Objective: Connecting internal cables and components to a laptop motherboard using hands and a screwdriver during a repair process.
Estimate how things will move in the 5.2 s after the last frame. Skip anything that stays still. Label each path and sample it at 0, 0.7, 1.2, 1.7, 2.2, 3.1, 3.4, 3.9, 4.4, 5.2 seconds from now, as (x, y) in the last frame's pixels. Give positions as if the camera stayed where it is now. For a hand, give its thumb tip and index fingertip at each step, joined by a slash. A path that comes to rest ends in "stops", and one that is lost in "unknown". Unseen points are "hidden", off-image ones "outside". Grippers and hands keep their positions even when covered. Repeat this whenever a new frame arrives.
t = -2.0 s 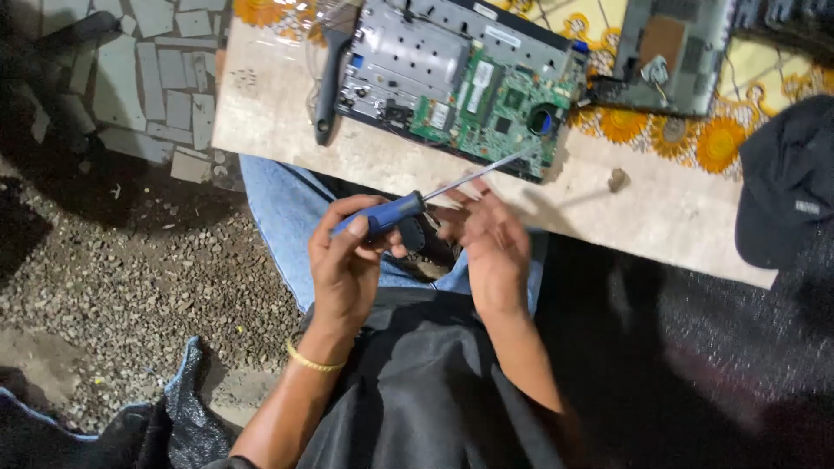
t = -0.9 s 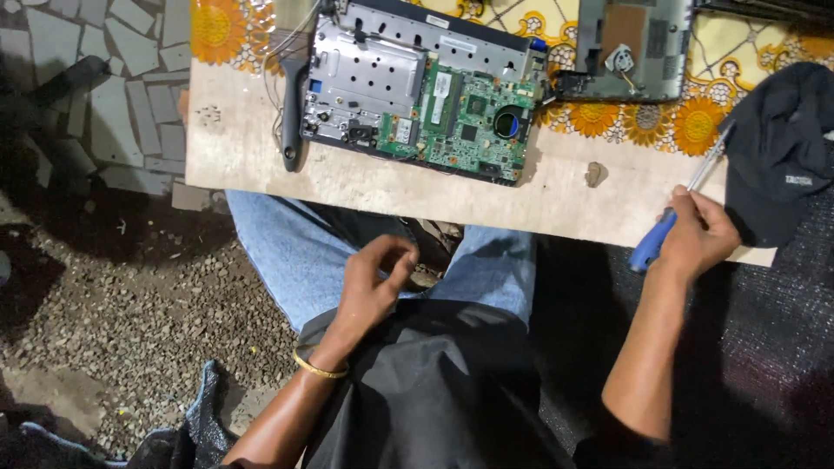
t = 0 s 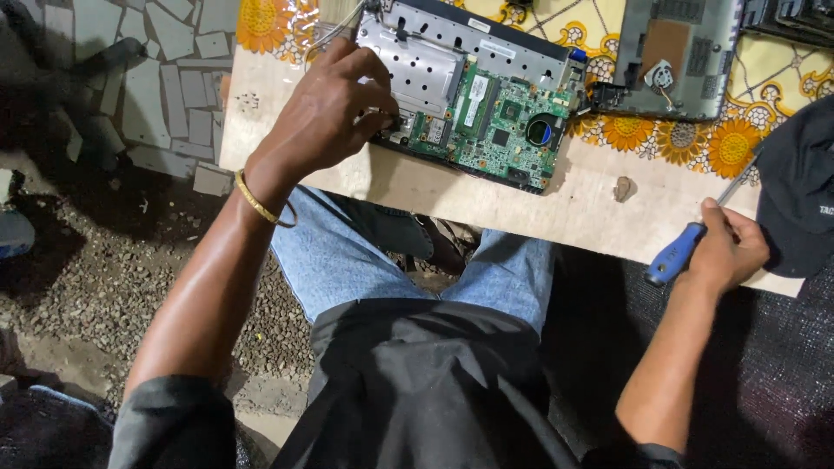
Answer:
left hand: (391, 112)/(388, 112) (357, 113)/(350, 98) (362, 118)/(359, 107) (363, 121)/(361, 107) (371, 141)/(364, 110) (409, 122)/(417, 109) (400, 118)/(410, 116) (382, 113)/(395, 101) (399, 140)/(404, 124) (394, 128)/(404, 117)

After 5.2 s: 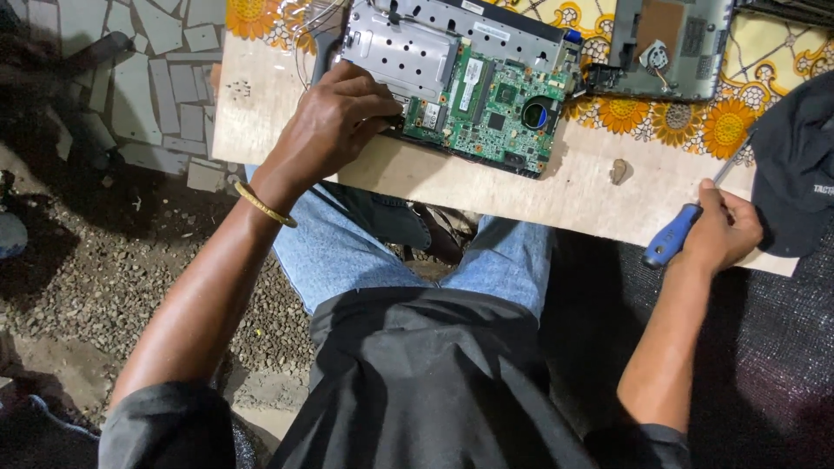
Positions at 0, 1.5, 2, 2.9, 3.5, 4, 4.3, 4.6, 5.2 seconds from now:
open laptop chassis with green motherboard: (453, 81) (453, 81) (453, 81) (453, 81) (453, 81) (453, 81) (453, 81) (460, 86) (462, 103)
left hand: (388, 122)/(398, 111) (387, 126)/(398, 121) (377, 144)/(392, 117) (389, 265)/(407, 247) (408, 259)/(418, 252) (408, 259)/(416, 257) (390, 231)/(396, 206) (371, 138)/(340, 92) (348, 141)/(337, 113)
right hand: (710, 186)/(711, 188) (732, 201)/(737, 196) (518, 316)/(526, 294) (465, 415)/(478, 422) (580, 202)/(571, 215) (579, 197)/(563, 220) (578, 193)/(567, 210) (540, 173)/(552, 163) (542, 186)/(562, 169)

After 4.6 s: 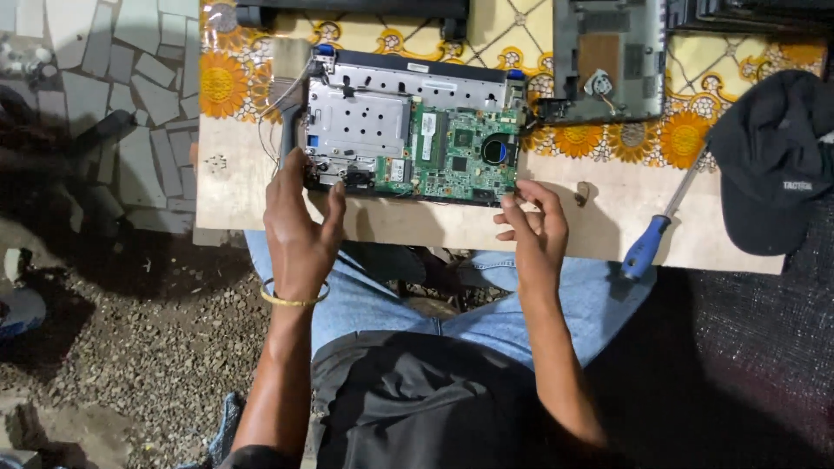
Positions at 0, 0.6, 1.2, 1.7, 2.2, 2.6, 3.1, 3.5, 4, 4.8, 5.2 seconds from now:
open laptop chassis with green motherboard: (412, 129) (420, 142) (419, 142) (419, 144) (403, 146) stops
thin black and white antenna wires: (263, 120) (263, 120) (268, 137) (307, 148) (348, 155) (348, 155) (352, 168) (353, 149) (357, 149) (360, 156) (357, 161)
left hand: (336, 186)/(301, 148) (315, 191)/(302, 165) (276, 165)/(258, 172) (323, 176)/(327, 177) (279, 136)/(255, 120) (250, 135)/(241, 137) (310, 218)/(297, 192) (357, 217)/(366, 195) (373, 210)/(375, 184) (358, 178)/(372, 172) (394, 189)/(405, 184)
right hand: (505, 197)/(518, 184) (510, 208)/(529, 188) (531, 207)/(534, 191) (533, 208)/(536, 197) (457, 216)/(452, 209) (486, 244)/(483, 244) (414, 168)/(411, 156) (422, 161)/(423, 155) (432, 174)/(430, 168) (449, 176)/(445, 174) (432, 185)/(434, 181)

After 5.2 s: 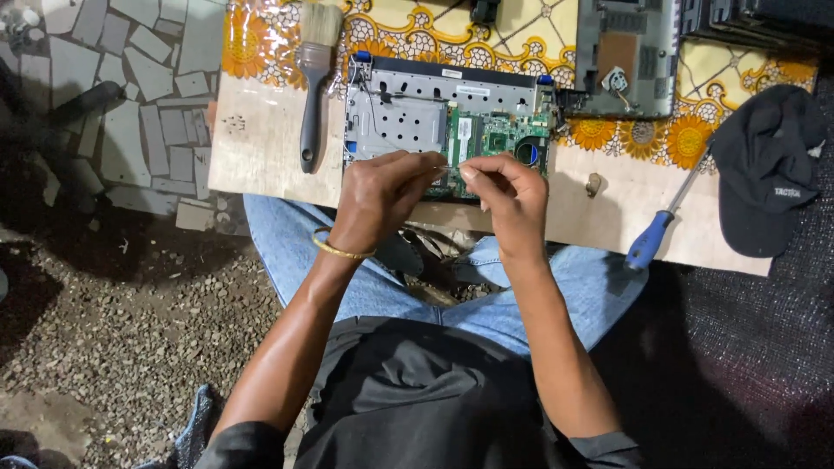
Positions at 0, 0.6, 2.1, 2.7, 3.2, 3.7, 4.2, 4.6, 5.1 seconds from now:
left hand: (433, 172)/(445, 166) (425, 174)/(434, 177) (437, 171)/(453, 163) (397, 151)/(412, 146) (450, 169)/(464, 157) (436, 168)/(444, 175) (419, 157)/(430, 164) (403, 188)/(407, 180) (414, 184)/(419, 185)
right hand: (464, 172)/(465, 169) (464, 166)/(462, 171) (455, 172)/(460, 170) (473, 175)/(477, 174) (470, 175)/(474, 179) (457, 177)/(464, 179) (456, 176)/(458, 177) (467, 162)/(467, 154) (436, 182)/(437, 171)

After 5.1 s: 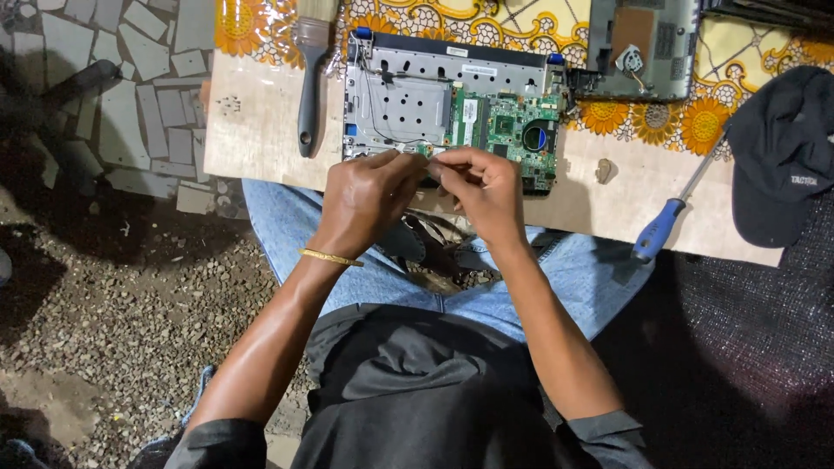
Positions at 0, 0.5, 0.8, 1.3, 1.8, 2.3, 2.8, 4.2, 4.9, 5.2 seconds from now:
left hand: (415, 174)/(421, 175) (399, 162)/(410, 161) (407, 168)/(417, 144) (419, 166)/(429, 160) (424, 173)/(433, 169) (418, 176)/(422, 172) (413, 164)/(416, 170) (409, 162)/(416, 168) (420, 173)/(423, 168) (416, 172)/(422, 168)
right hand: (439, 171)/(439, 160) (455, 156)/(453, 158) (454, 158)/(454, 161) (456, 161)/(456, 161) (452, 167)/(451, 167) (442, 170)/(438, 162) (449, 161)/(450, 154) (430, 160)/(441, 157) stops

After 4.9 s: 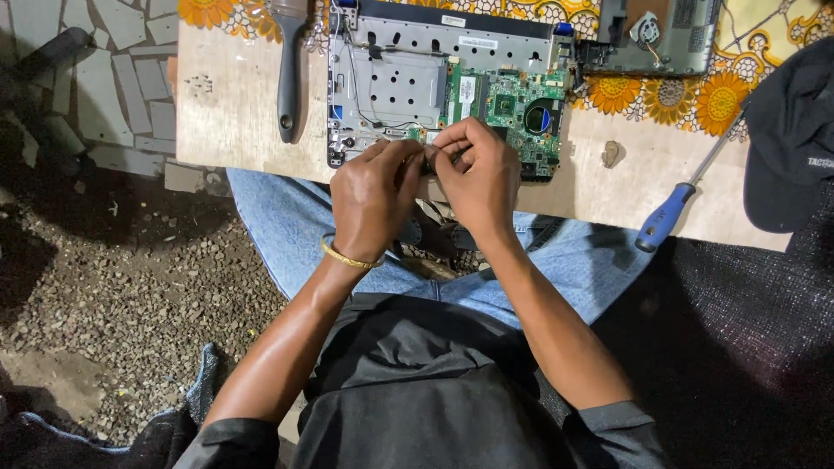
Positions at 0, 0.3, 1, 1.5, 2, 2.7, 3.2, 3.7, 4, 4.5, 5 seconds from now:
thin black and white antenna wires: (371, 120) (373, 120) (373, 121) (369, 113) (374, 106) (398, 118) (385, 112) (388, 116) stops
left hand: (416, 159)/(420, 154) (412, 158)/(418, 153) (382, 151)/(389, 150) (447, 128)/(441, 129) (441, 123)/(433, 124) (436, 131)/(433, 125) (408, 123)/(404, 126) (406, 129)/(406, 129) (406, 129)/(407, 128) (409, 128)/(406, 130) (408, 131)/(406, 136)
right hand: (431, 148)/(438, 144) (431, 148)/(437, 146) (483, 126)/(486, 120) (495, 126)/(496, 111) (482, 128)/(481, 119) (466, 130)/(459, 126) (449, 122)/(454, 104) (430, 131)/(440, 115) (430, 133)/(440, 116) stops

